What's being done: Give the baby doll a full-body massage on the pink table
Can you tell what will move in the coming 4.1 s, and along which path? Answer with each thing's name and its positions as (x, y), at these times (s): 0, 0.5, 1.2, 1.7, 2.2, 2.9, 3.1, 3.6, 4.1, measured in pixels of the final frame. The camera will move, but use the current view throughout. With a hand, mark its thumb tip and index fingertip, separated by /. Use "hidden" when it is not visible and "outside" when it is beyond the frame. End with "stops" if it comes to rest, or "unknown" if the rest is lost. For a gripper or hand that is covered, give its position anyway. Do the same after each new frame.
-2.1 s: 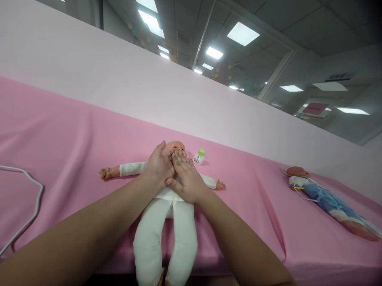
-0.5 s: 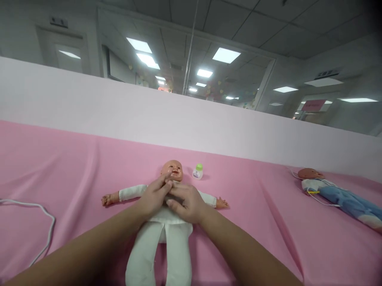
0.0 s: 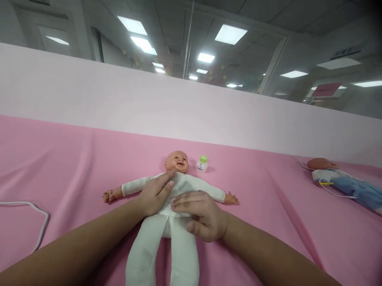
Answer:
baby doll in white outfit: (169, 211) (172, 211) (174, 210) (167, 209) (169, 208) (174, 205) (171, 207) (172, 207) (173, 211)
left hand: (174, 183)/(178, 172) (176, 188)/(175, 173) (180, 197)/(185, 185) (166, 184)/(166, 175) (165, 186)/(165, 173) (171, 184)/(169, 173) (169, 181)/(165, 172) (168, 185)/(167, 174) (176, 209)/(184, 198)
right hand: (184, 233)/(167, 215) (183, 197)/(181, 180) (190, 184)/(190, 187) (173, 233)/(165, 217) (189, 185)/(189, 175) (192, 199)/(184, 198) (179, 226)/(170, 215) (183, 201)/(182, 179) (192, 188)/(187, 181)

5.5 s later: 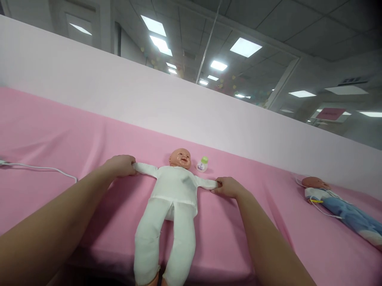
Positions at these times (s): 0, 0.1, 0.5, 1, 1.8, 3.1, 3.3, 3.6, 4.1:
left hand: (137, 174)/(134, 170) (140, 170)/(133, 167) (139, 159)/(135, 153) (137, 158)/(136, 157) (136, 155)/(134, 155) stops
right hand: (214, 192)/(217, 189) (214, 189)/(219, 187) (218, 178)/(216, 176) (213, 176)/(213, 179) (216, 175)/(215, 180) (216, 176)/(216, 176) stops

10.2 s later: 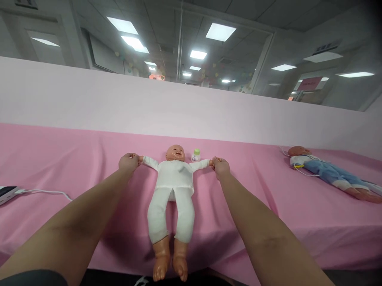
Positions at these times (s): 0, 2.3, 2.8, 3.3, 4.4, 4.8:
baby doll in white outfit: (174, 185) (175, 174) stops
right hand: (212, 157)/(214, 160) (208, 162)/(209, 161) (208, 160)/(208, 162) (205, 164)/(207, 163) (206, 162)/(206, 165) (203, 166)/(206, 165)

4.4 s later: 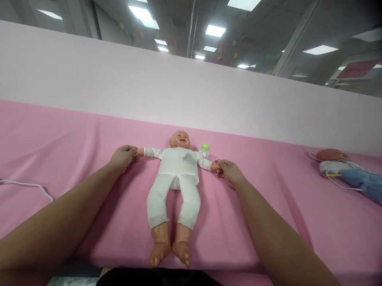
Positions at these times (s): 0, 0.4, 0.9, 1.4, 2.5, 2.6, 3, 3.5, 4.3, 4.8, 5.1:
baby doll in white outfit: (177, 172) (177, 172) (177, 171) (176, 171) (176, 187) stops
left hand: (139, 150)/(137, 151) (142, 152)/(137, 152) (139, 152)/(138, 150) (140, 149)/(135, 149) (143, 147)/(142, 150) (145, 149)/(144, 153) (157, 156)/(153, 153) (167, 171)/(177, 165) (156, 156)/(152, 154) (165, 173)/(173, 166) (165, 170)/(168, 160)
right hand: (215, 161)/(214, 163) (211, 166)/(215, 165) (219, 159)/(218, 161) (220, 160)/(221, 159) (223, 155)/(221, 158) unknown

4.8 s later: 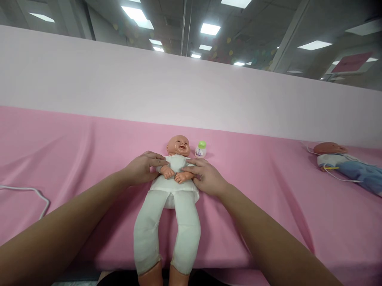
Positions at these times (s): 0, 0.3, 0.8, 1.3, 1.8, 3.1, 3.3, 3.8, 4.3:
left hand: (162, 173)/(169, 165) (161, 169)/(164, 159) (148, 153)/(146, 153) (164, 166)/(167, 156) (160, 164)/(163, 155) (150, 154)/(147, 154) (155, 159)/(155, 153) (160, 166)/(168, 159) (145, 152)/(145, 152)
right hand: (195, 177)/(181, 171) (196, 175)/(186, 164) (212, 159)/(214, 157) (197, 169)/(190, 161) (197, 169)/(190, 158) (212, 160)/(215, 157) (208, 161)/(211, 152) (194, 179)/(185, 170) (215, 158)/(214, 158)

